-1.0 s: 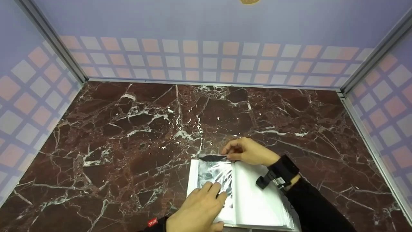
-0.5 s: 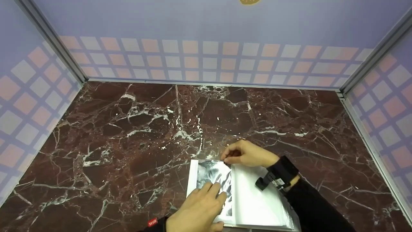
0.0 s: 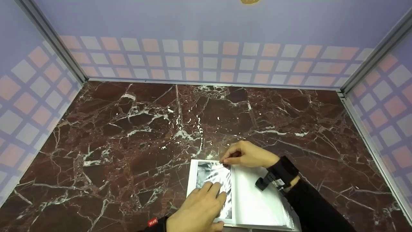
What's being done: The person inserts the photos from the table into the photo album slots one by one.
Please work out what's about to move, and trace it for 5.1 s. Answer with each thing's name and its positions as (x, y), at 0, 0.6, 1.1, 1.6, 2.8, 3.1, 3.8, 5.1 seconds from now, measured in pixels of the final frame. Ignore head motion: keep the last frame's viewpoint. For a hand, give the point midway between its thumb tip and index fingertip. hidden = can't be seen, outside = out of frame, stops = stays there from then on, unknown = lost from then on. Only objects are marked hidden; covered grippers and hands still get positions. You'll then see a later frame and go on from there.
white photo album: (239, 195) (239, 195) (234, 192) (222, 188) (223, 188) (223, 188) (223, 187) (208, 180)
black-and-white kitten photo: (214, 189) (213, 189) (207, 188) (196, 186) (197, 186) (197, 186) (197, 184) (183, 175)
left hand: (220, 208) (224, 204) (217, 203) (206, 198) (181, 160) (181, 160) (180, 159) (172, 156)
right hand: (222, 160) (224, 160) (246, 166) (248, 184) (251, 187) (251, 187) (251, 188) (252, 182)

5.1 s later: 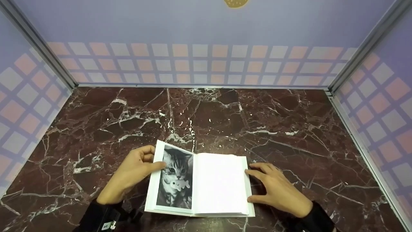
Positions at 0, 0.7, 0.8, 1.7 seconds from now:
white photo album: (200, 182) (220, 184) (222, 182) (225, 184)
left hand: (164, 159) (203, 165) (212, 178) (203, 179)

